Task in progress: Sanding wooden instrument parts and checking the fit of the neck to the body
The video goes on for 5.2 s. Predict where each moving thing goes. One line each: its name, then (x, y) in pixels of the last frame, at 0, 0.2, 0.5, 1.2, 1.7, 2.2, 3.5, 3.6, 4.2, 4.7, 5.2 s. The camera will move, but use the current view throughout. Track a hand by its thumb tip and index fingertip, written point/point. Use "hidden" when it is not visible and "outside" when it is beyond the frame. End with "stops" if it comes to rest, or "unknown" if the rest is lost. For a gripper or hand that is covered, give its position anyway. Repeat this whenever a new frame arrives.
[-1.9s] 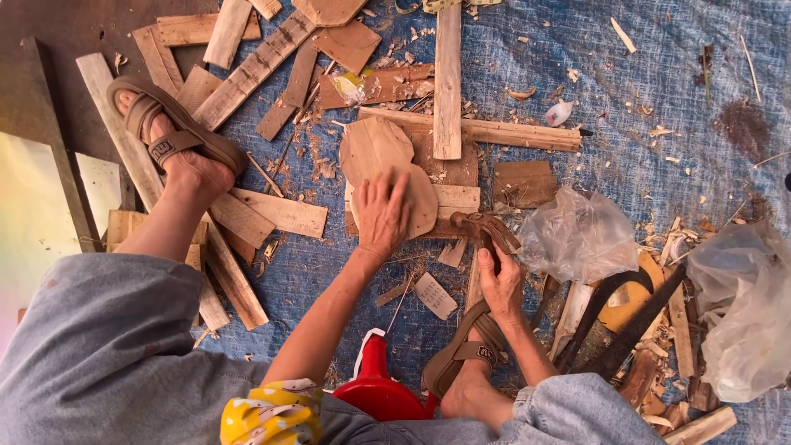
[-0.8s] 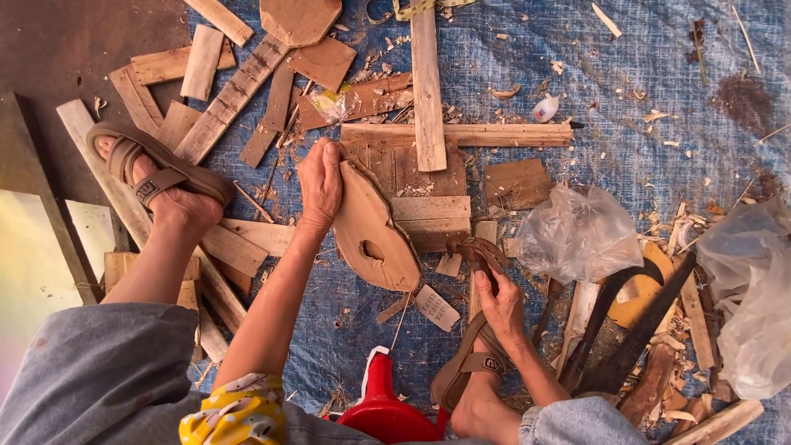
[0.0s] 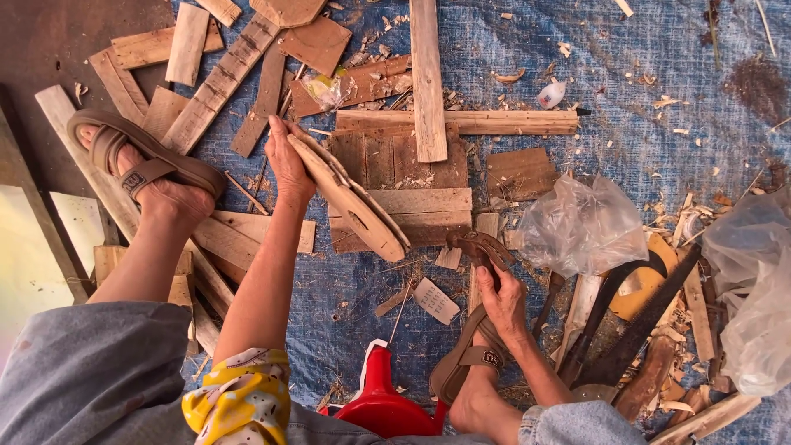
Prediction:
guitar-shaped wooden body with sound hole: (349, 192) (350, 202) (355, 214) (391, 188) (383, 182) (384, 182) stops
claw hammer: (486, 260) (486, 259) (489, 260) (486, 256) (482, 225) (469, 201) (458, 201) (477, 202) (473, 201) (486, 197) (489, 202)
left hand: (268, 117)/(299, 134) (273, 122)/(303, 143) (283, 122)/(313, 143) (352, 120)/(341, 109) (410, 195)/(422, 170) stops
right hand: (480, 269)/(486, 255) (480, 268)/(485, 256) (481, 268)/(486, 257) (481, 265)/(487, 254) (475, 233)/(475, 250) (462, 208)/(465, 200) (452, 210)/(455, 205) (474, 211)/(469, 208) (467, 209)/(474, 218) (478, 202)/(476, 196) (484, 209)/(481, 193)

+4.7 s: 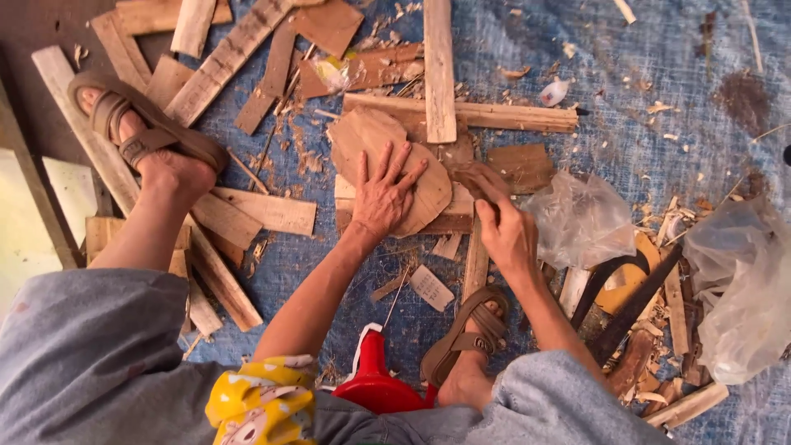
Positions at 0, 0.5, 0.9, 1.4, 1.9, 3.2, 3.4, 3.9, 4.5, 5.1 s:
guitar-shaped wooden body with sound hole: (389, 171) (391, 170) (392, 170) (393, 169) (393, 168) (389, 170) (390, 172) (390, 177) (393, 175) (423, 212)
claw hammer: (489, 193) (490, 197) (482, 189) (486, 197) (466, 208) (478, 250) (485, 262) (510, 321) (514, 377) (514, 377)
left hand: (408, 187)/(427, 160) (410, 189)/(430, 161) (411, 189)/(430, 161) (411, 187)/(430, 159) (410, 188)/(430, 160) (414, 183)/(427, 161) (411, 184)/(426, 162) (382, 225)/(371, 227) (399, 215)/(383, 214) (407, 282)/(402, 254)
right hand: (482, 197)/(479, 191) (489, 203)/(485, 188) (483, 196)/(485, 181) (491, 204)/(493, 177) (466, 206)/(470, 199) (462, 232)/(462, 223) (478, 249)/(477, 231) (503, 282)/(496, 290) (643, 319)/(639, 304) (568, 327)/(566, 251)

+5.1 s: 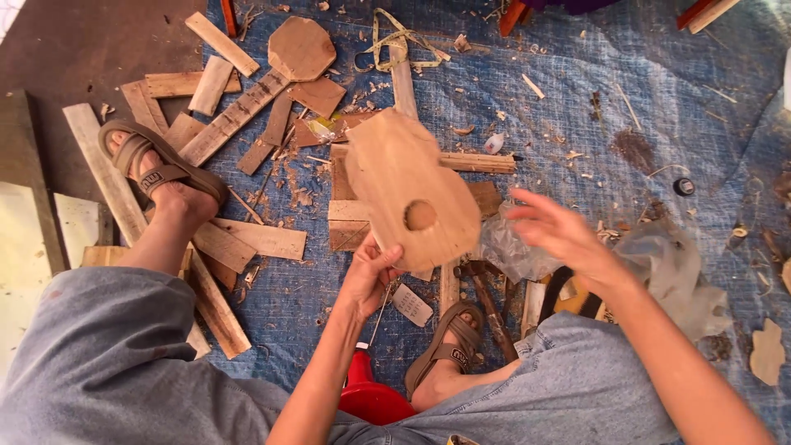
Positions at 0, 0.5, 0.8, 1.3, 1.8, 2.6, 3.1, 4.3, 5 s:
guitar-shaped wooden body with sound hole: (410, 189) (418, 213) (435, 223) (425, 243) (422, 241) (408, 239) (367, 208) (359, 198) (350, 210)
left hand: (402, 244)/(395, 228) (405, 260)/(401, 251) (416, 272)/(409, 256) (393, 248)/(391, 228) (410, 260)/(409, 239) (401, 248)/(398, 238) (318, 200)/(314, 206) (319, 197)/(312, 202) (306, 236)/(307, 225)
right hand: (519, 228)/(512, 193) (449, 236)/(443, 220) (454, 233)/(450, 187) (440, 260)/(428, 232) (436, 258)/(428, 233) (421, 258)/(408, 225) (521, 157)/(516, 146) (526, 168)/(520, 162) (556, 164)/(547, 161)

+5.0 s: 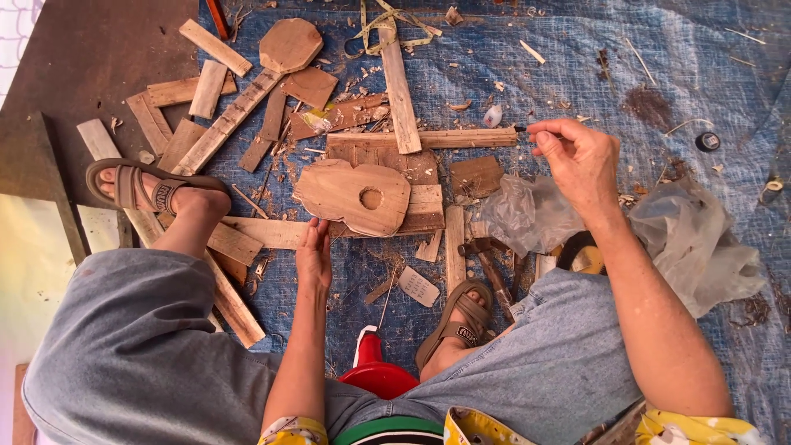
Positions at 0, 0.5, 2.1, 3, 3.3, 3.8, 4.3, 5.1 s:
claw hammer: (491, 272) (491, 272) (490, 284) (573, 268) stops
small clear plastic bag: (529, 214) (529, 214) (529, 214) (529, 214) (529, 214) (529, 214) (529, 214) (559, 177)
short pale wooden slat: (455, 248) (455, 248) (455, 248) (455, 248) (455, 248) (490, 253) (502, 232) (502, 232)
left hand: (311, 226)/(312, 216) (339, 242)/(321, 223) (342, 279)/(337, 252) (341, 270)/(334, 248) (358, 253)/(345, 226) (364, 255)/(352, 226) (328, 280)/(335, 259) (362, 261)/(352, 231)
right hand: (541, 132)/(532, 130) (565, 163)/(556, 161) (489, 314)/(499, 302) (559, 289)/(575, 285) (483, 270)/(491, 253) (492, 271)/(499, 257) (505, 300)/(514, 288) (584, 192)/(581, 189)

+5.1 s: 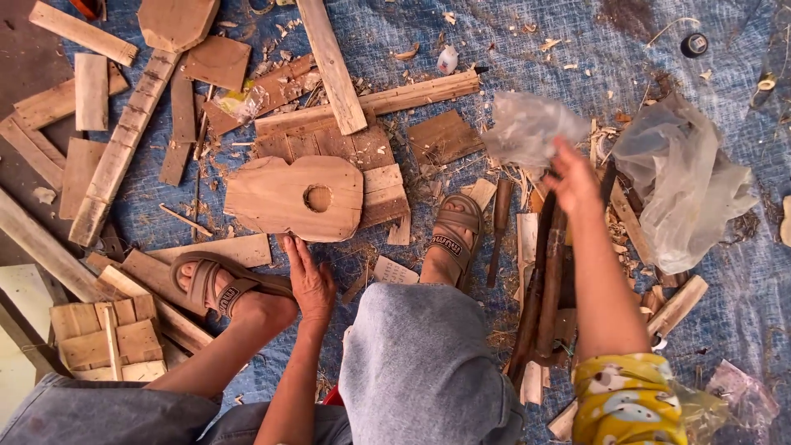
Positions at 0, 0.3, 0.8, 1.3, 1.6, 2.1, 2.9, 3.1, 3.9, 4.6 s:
small clear plastic bag: (534, 129) (579, 125) (616, 119) stops
sandpaper piece with grey back: (394, 271) (394, 271) (394, 271) (394, 271) (394, 271) (450, 243) (469, 196) (484, 188) (490, 50) (353, 200)
long wooden neck plank: (330, 62) (330, 62) (330, 62) (330, 62) (330, 62) (330, 62) (331, 2) (351, 38) (232, 240) (326, 208)
left hand: (321, 263)/(299, 236) (319, 265)/(300, 237) (320, 264)/(299, 237) (337, 272)/(322, 246) (365, 280)/(367, 254) (424, 251)/(428, 251) (368, 97)/(323, 66) (354, 109)/(350, 104) (275, 283)/(288, 220) (269, 215)/(345, 248)
right hand: (564, 138)/(561, 132) (644, 131)/(657, 108) (660, 145)/(685, 111) (471, 239)/(460, 240) (465, 220)/(448, 246) (497, 245)/(495, 220) (475, 211)/(477, 208) (493, 198)/(492, 193) (511, 68)/(491, 53) (363, 242)/(339, 238)

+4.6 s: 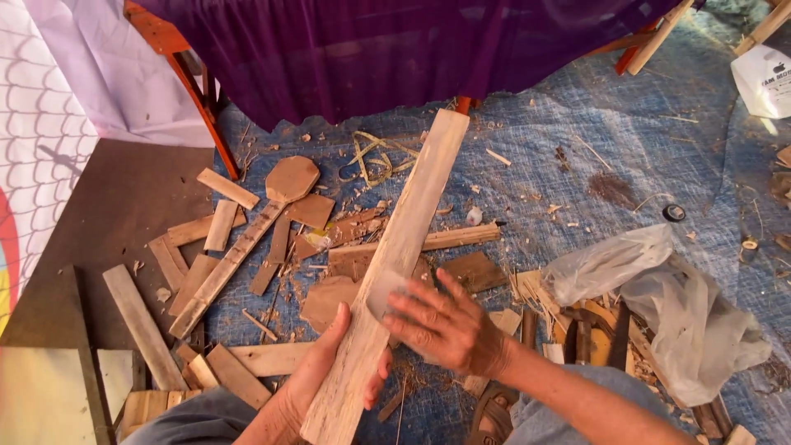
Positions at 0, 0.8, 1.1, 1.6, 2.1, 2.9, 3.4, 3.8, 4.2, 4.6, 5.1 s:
sandpaper piece with grey back: (398, 299) (412, 243) (426, 219) (393, 279) (447, 204) (459, 183) (400, 285) (394, 300) (420, 246) (469, 190) (468, 210)
long wooden neck plank: (388, 274) (389, 273) (393, 270) (384, 270) (397, 281) (400, 287) (390, 285) (376, 284) (379, 298) (379, 316) (382, 234)
left hand: (339, 305)/(389, 336) (326, 331)/(370, 333) (327, 328)/(371, 325) (330, 325)/(379, 330) (346, 332)/(390, 339) (374, 379)/(387, 319) (383, 363)/(396, 320) (367, 351)/(387, 316) (367, 355)/(387, 331) (362, 374)/(386, 343) (374, 334)/(340, 285)
right hand: (404, 333)/(386, 323) (408, 283)/(388, 272) (436, 255)/(408, 241) (405, 292)/(392, 282) (451, 228)/(437, 213) (468, 210)/(449, 197) (409, 297)/(390, 289) (408, 307)/(392, 294) (432, 268)/(410, 254) (477, 218)/(457, 199) (481, 205)/(483, 206)

